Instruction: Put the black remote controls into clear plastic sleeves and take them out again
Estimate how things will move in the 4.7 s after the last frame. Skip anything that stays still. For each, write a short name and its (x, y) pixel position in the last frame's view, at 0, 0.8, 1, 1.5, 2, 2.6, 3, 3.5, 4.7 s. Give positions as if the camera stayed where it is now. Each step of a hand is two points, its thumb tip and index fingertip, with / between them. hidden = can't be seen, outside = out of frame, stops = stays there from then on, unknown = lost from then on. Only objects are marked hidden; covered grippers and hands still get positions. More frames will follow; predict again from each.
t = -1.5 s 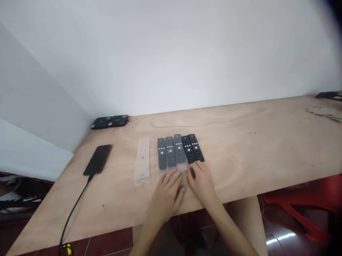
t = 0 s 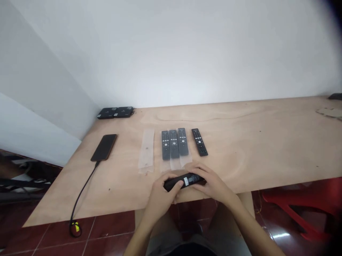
black remote control: (185, 181) (185, 179) (186, 178) (187, 178) (186, 180) (187, 180) (187, 180) (195, 174) (196, 172)
left hand: (181, 181)/(179, 179) (175, 186)/(179, 173) (173, 185)/(177, 173) (169, 186)/(166, 174) (176, 187)/(176, 173) (180, 188)/(182, 174) (181, 188)/(183, 174) (149, 168)/(149, 159) (145, 163)/(146, 162)
right hand: (192, 183)/(186, 171) (191, 185)/(187, 172) (192, 184)/(187, 171) (192, 183)/(187, 171) (192, 186)/(188, 171) (192, 188)/(187, 173) (192, 187)/(187, 173) (199, 173)/(193, 167) (202, 176)/(198, 164)

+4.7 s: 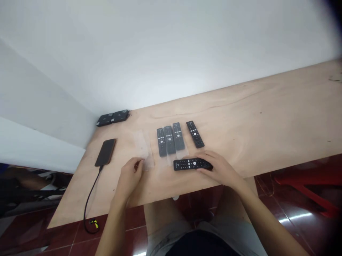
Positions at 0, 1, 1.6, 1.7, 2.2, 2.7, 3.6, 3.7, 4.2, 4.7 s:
black remote control: (193, 164) (198, 168) (195, 168) (193, 169) (192, 167) (191, 169) (186, 174) (183, 175) (170, 180) (171, 180)
clear plastic sleeve: (141, 149) (155, 166) (153, 167) (154, 165) (155, 167) (156, 171) (162, 180) (161, 181) (171, 180) (174, 179)
left hand: (143, 162)/(144, 162) (175, 176)/(178, 173) (176, 177)/(180, 168) (179, 177)/(182, 169) (173, 176)/(178, 173) (176, 177)/(180, 172) (176, 183)/(179, 166) (177, 182)/(181, 167) (185, 177)/(190, 163) (186, 179)/(187, 163)
right hand: (199, 168)/(194, 157) (202, 174)/(196, 162) (199, 174)/(193, 162) (197, 175)/(192, 164) (198, 172)/(192, 161) (198, 173)/(192, 163) (208, 166)/(202, 157) (207, 167)/(200, 159) (189, 173)/(188, 156) (195, 166)/(191, 158)

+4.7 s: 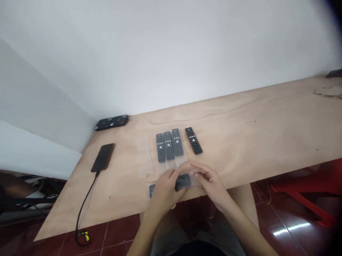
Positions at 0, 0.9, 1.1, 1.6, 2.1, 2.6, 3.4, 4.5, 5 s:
black remote control: (170, 186) (193, 186) (204, 175) (200, 158) (197, 159) (188, 148) (184, 142) stops
black remote control: (193, 141) (193, 141) (193, 141) (193, 141) (193, 141) (193, 141) (193, 141) (212, 174) (195, 174)
clear plastic sleeve: (173, 186) (195, 186) (207, 176) (203, 160) (199, 161) (190, 151) (186, 147) stops
clear plastic sleeve: (145, 156) (145, 156) (145, 156) (145, 156) (145, 156) (145, 156) (145, 156) (142, 156) (146, 167)
left hand: (184, 186)/(186, 169) (184, 188)/(189, 180) (187, 186)/(184, 168) (173, 179)/(174, 171) (180, 184)/(181, 166) (182, 185)/(183, 167) (181, 186)/(183, 174) (147, 178)/(151, 174) (151, 182)/(155, 181)
right hand: (194, 172)/(190, 164) (203, 181)/(200, 180) (220, 174)/(214, 172) (212, 163)/(211, 162) (203, 171)/(202, 164) (194, 173)/(188, 163) (198, 163)/(193, 153) (225, 180)/(219, 174) (205, 177)/(198, 172)

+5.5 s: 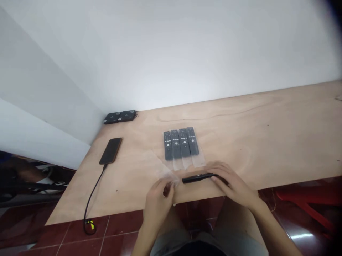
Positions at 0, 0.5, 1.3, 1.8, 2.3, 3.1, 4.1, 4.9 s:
black remote control: (203, 176) (207, 177) (203, 179) (202, 179) (196, 183) (196, 186) (197, 186) (200, 179)
clear plastic sleeve: (162, 170) (164, 171) (157, 165) (157, 163) (157, 163) (157, 163) (157, 163) (154, 163)
left hand: (173, 184)/(174, 185) (179, 179)/(181, 182) (168, 177)/(172, 176) (178, 189)/(186, 178) (189, 183)/(186, 179) (184, 192)/(186, 181) (188, 191)/(192, 180) (169, 177)/(169, 172)
right hand: (213, 178)/(205, 173) (217, 179)/(209, 174) (214, 185)/(206, 185) (212, 185)/(205, 182) (202, 186)/(197, 175) (200, 193)/(195, 178) (201, 192)/(196, 179) (204, 178)/(196, 175)

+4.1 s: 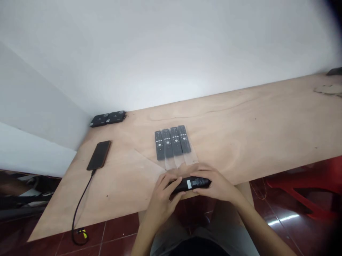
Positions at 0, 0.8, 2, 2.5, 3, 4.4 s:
black remote control: (189, 184) (192, 178) (194, 186) (192, 184) (190, 182) (183, 180)
clear plastic sleeve: (148, 166) (144, 165) (150, 174) (148, 177) (147, 178) (152, 184)
left hand: (181, 190)/(184, 179) (161, 177)/(162, 172) (171, 180)/(175, 178) (172, 187)/(177, 178) (167, 187)/(172, 173) (179, 188)/(182, 171)
right hand: (193, 189)/(188, 177) (195, 176)/(188, 174) (196, 192)/(187, 179) (195, 189)/(185, 179) (193, 186)/(182, 177) (188, 184)/(181, 172)

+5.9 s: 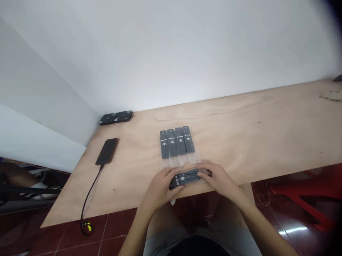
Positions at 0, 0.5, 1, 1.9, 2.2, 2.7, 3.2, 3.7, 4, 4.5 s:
black remote control: (187, 177) (210, 172) (218, 154) (195, 140) stops
clear plastic sleeve: (189, 177) (213, 172) (220, 157) (196, 144) stops
left hand: (182, 185)/(183, 169) (185, 182)/(187, 170) (178, 177)/(180, 168) (176, 178)/(179, 171) (179, 179)/(181, 164) (178, 178)/(179, 167) (179, 178)/(180, 169) (179, 179)/(180, 171) (180, 180)/(180, 176) (179, 182)/(177, 181)
right hand: (199, 172)/(193, 167) (219, 176)/(212, 171) (221, 159)/(221, 157) (198, 162)/(196, 160) (191, 170)/(186, 157) (191, 169)/(188, 160) (191, 168)/(189, 158) (190, 167)/(189, 155) (192, 166)/(190, 161) (201, 163)/(196, 164)

